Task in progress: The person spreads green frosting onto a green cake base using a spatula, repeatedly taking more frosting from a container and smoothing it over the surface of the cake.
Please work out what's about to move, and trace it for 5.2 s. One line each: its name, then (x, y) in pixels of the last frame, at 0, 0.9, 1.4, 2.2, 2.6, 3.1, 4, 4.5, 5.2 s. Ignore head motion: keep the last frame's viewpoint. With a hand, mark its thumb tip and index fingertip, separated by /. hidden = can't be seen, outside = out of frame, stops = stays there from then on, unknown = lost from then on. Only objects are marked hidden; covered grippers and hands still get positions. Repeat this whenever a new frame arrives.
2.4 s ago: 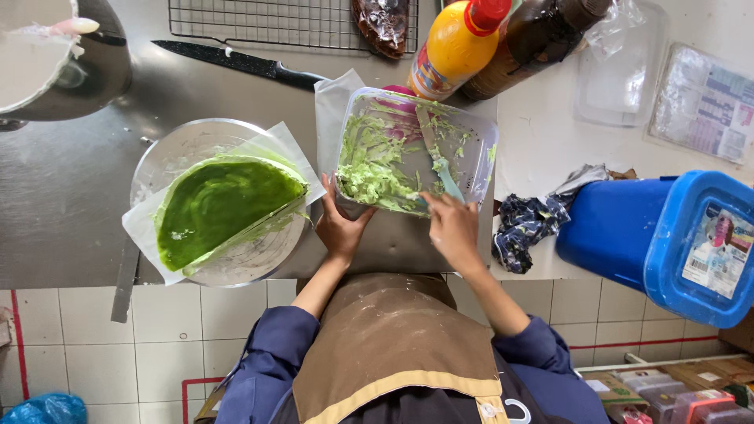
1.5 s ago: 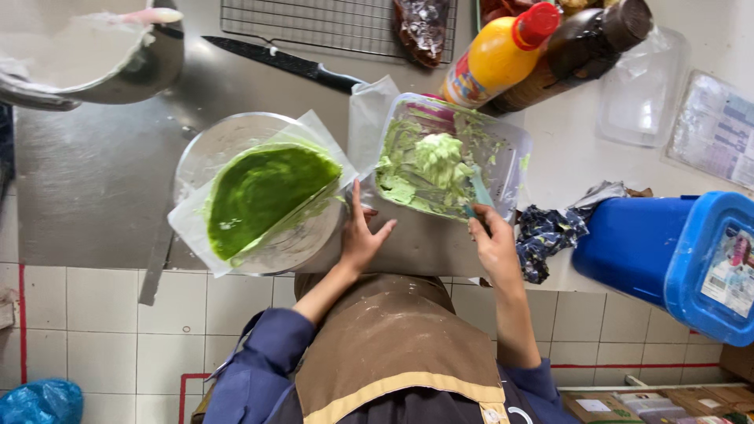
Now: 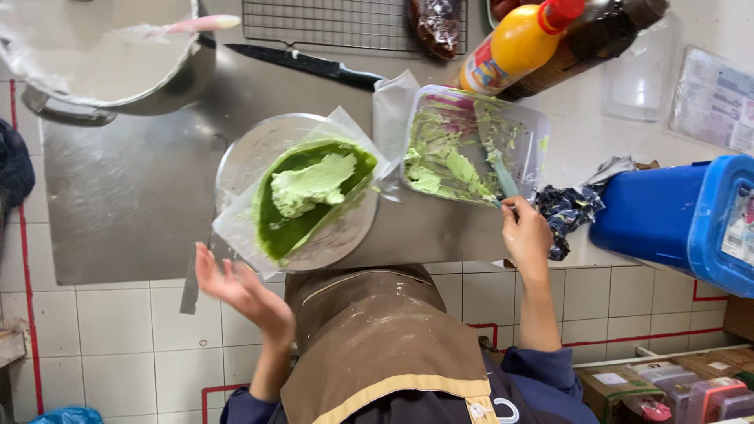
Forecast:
teal-handled silicone spatula: (487, 197) (462, 208) (468, 145) (479, 166) (461, 182) (493, 171) (504, 212) (478, 207) (466, 172)
clear plastic frosting container: (474, 146) (475, 162) (472, 160) (478, 158) (476, 157) (478, 159) (476, 160) (481, 165) (482, 165)
left hand: (247, 269)/(218, 253) (448, 220)/(407, 190) (443, 213)/(405, 189) (449, 213)/(408, 186) (447, 213)/(405, 186) (445, 216)/(405, 184) (438, 219)/(407, 181) (441, 220)/(411, 181) (447, 215)/(411, 181)
right hand: (507, 205)/(509, 202) (480, 202)/(476, 206) (509, 142)/(484, 134) (500, 175)/(486, 169) (488, 182)/(473, 174) (513, 188)/(504, 178) (536, 218)/(528, 211) (500, 212)/(492, 204) (481, 179)/(474, 172)

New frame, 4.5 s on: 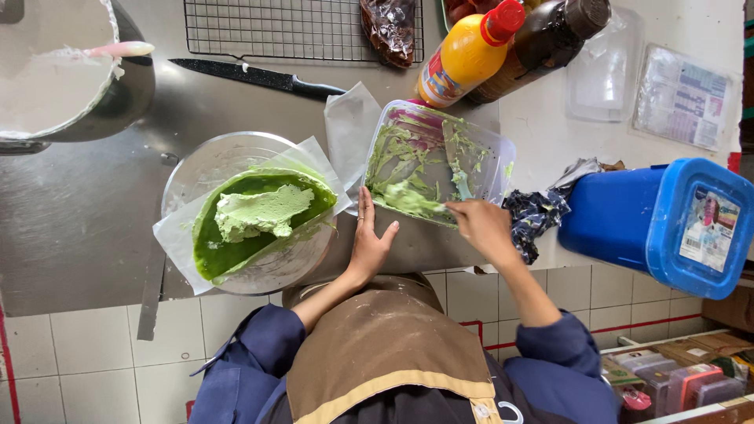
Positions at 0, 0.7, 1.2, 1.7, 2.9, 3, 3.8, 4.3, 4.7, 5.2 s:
half-round green cake on parchment paper: (259, 218) (259, 218) (259, 218) (259, 218) (254, 192) (252, 191) (255, 188) (259, 192) stops
round metal cake turntable: (249, 213) (249, 213) (249, 213) (249, 213) (244, 191) (243, 190) (246, 188) (251, 192) stops
teal-handled silicone spatula: (436, 207) (425, 171) (423, 167) (347, 188) (386, 200) stops
metal offset spatula with pale blue handle: (458, 174) (458, 174) (458, 174) (458, 174) (451, 159) (425, 154) (269, 213) (275, 199) (248, 232) (277, 197)
clear plastic frosting container: (438, 164) (440, 163) (439, 154) (429, 136) stops
left hand: (395, 224)/(362, 186) (400, 219)/(362, 186) (405, 226)/(372, 191) (340, 292)/(354, 270) (149, 255)/(180, 241) (155, 258)/(188, 242) (174, 259)/(202, 245) (166, 259)/(200, 239) (160, 258)/(183, 232) (166, 255)/(185, 230)
right hand: (455, 211)/(448, 204) (438, 178)/(431, 171) (439, 184)/(432, 172) (396, 200)/(388, 196) (455, 176)/(472, 164) (438, 182)/(449, 168) (303, 218)/(309, 207) (309, 218)/(310, 207) (289, 241)/(292, 229) (303, 217)/(311, 213)

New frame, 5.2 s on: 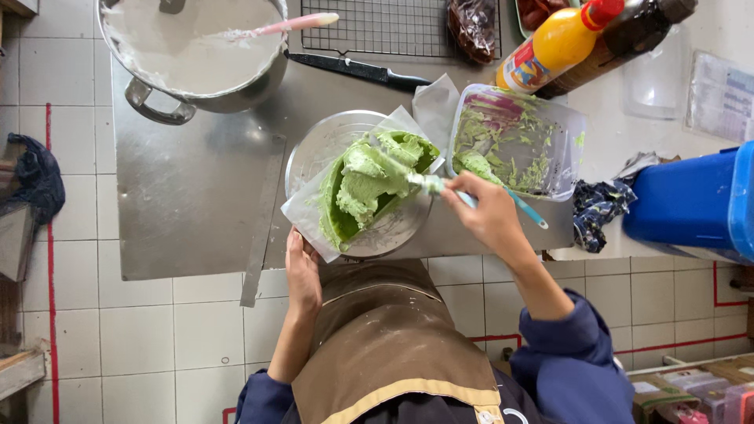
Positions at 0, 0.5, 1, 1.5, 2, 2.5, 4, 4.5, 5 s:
metal offset spatula with pale blue handle: (423, 180) (402, 207) (403, 210) (413, 197) (389, 233) (402, 208) (404, 199) (384, 220) (401, 178)
left hand: (294, 236)/(302, 217) (290, 234)/(302, 216) (293, 235)/(304, 216) (292, 234)/(306, 216) (295, 234)/(306, 215) (297, 233)/(307, 213) (297, 235)/(311, 222) (306, 240)/(320, 229) (318, 248)/(335, 237)
right hand: (436, 202)/(438, 200) (430, 224)/(431, 216) (430, 224)/(434, 218) (427, 222)/(432, 214) (413, 239)/(418, 231) (418, 233)/(421, 226) (419, 224)/(422, 215) (407, 226)/(412, 218) (413, 206)/(420, 198)

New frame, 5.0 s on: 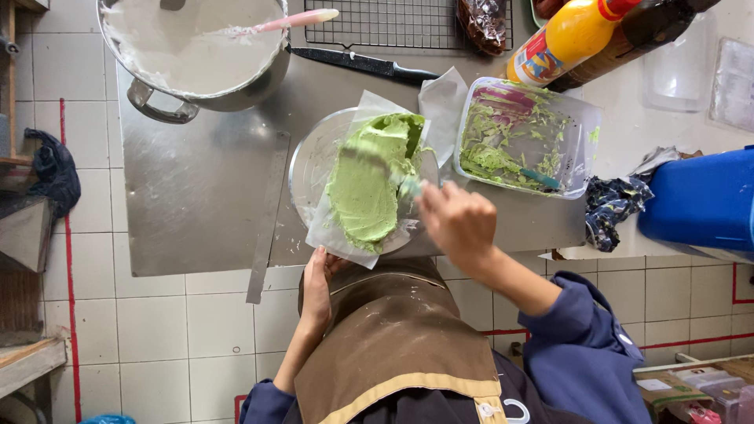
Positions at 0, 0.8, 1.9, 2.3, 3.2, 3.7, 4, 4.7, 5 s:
metal offset spatula with pale blue handle: (403, 179) (390, 196) (390, 197) (420, 156) (413, 174) (433, 149) (443, 143) (407, 221) (421, 196)
left hand: (320, 248)/(337, 237) (298, 246)/(317, 233) (299, 250)/(324, 250) (292, 246)/(316, 232) (296, 242)/(318, 230) (294, 240)/(317, 228) (291, 239)/(314, 225) (280, 230)/(296, 211) (280, 229)/(287, 207)
right hand: (415, 207)/(422, 199) (414, 203)/(421, 196) (417, 199)/(425, 195) (435, 171)/(444, 164) (440, 181)/(448, 178) (446, 169)/(457, 166) (454, 162)/(463, 161) (438, 225)/(443, 218) (444, 209)/(452, 208)

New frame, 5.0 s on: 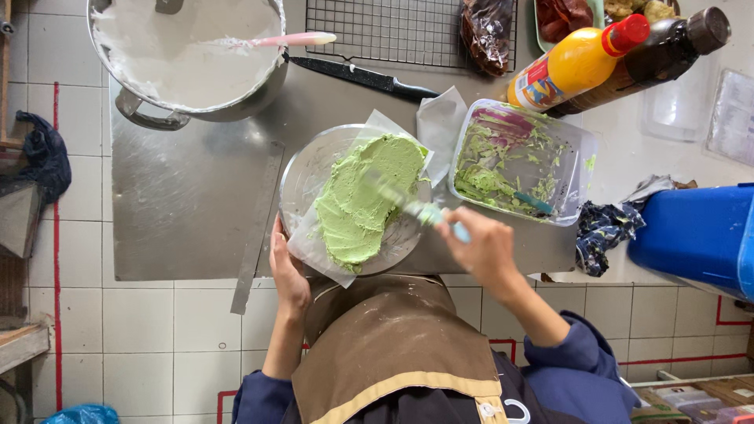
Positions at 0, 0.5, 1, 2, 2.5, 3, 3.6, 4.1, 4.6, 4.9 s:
metal offset spatula with pale blue handle: (418, 208) (400, 242) (415, 230) (432, 191) (398, 231) (399, 230) (403, 221) (423, 209) (394, 232) (435, 199)
left hand: (274, 234)/(283, 211) (269, 228)/(280, 207) (261, 235)/(285, 211) (266, 238)/(273, 204) (268, 239)/(273, 204) (258, 239)/(267, 209) (281, 245)/(292, 222) (280, 245)/(290, 221) (283, 243)/(296, 220) (282, 244)/(296, 221)
right hand: (440, 223)/(448, 222) (427, 251)/(434, 248) (437, 246)/(446, 241) (443, 209)/(453, 212) (423, 239)/(431, 235) (424, 237)/(435, 234) (430, 227)/(441, 226) (431, 233)/(441, 228) (421, 244)/(429, 242) (443, 224)/(454, 223)

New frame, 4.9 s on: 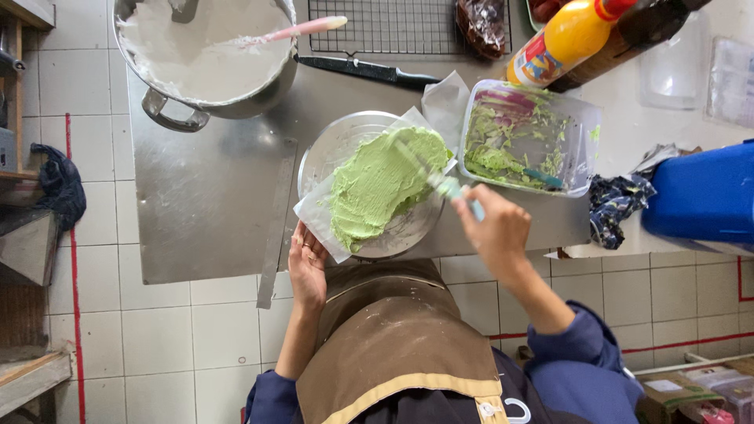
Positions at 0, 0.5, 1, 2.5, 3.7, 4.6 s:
metal offset spatula with pale blue handle: (441, 181) (414, 217) (424, 195) (406, 227) (453, 169) (448, 167)
left hand: (293, 238)/(304, 216) (296, 240)/(305, 217) (296, 239)/(306, 217) (295, 231)/(305, 209) (302, 243)/(315, 223) (305, 244)/(322, 226)
right hand: (450, 206)/(461, 204) (445, 222)/(455, 219) (436, 210)/(446, 210) (431, 237)/(439, 230) (460, 192)/(472, 195) (458, 188)/(471, 187)

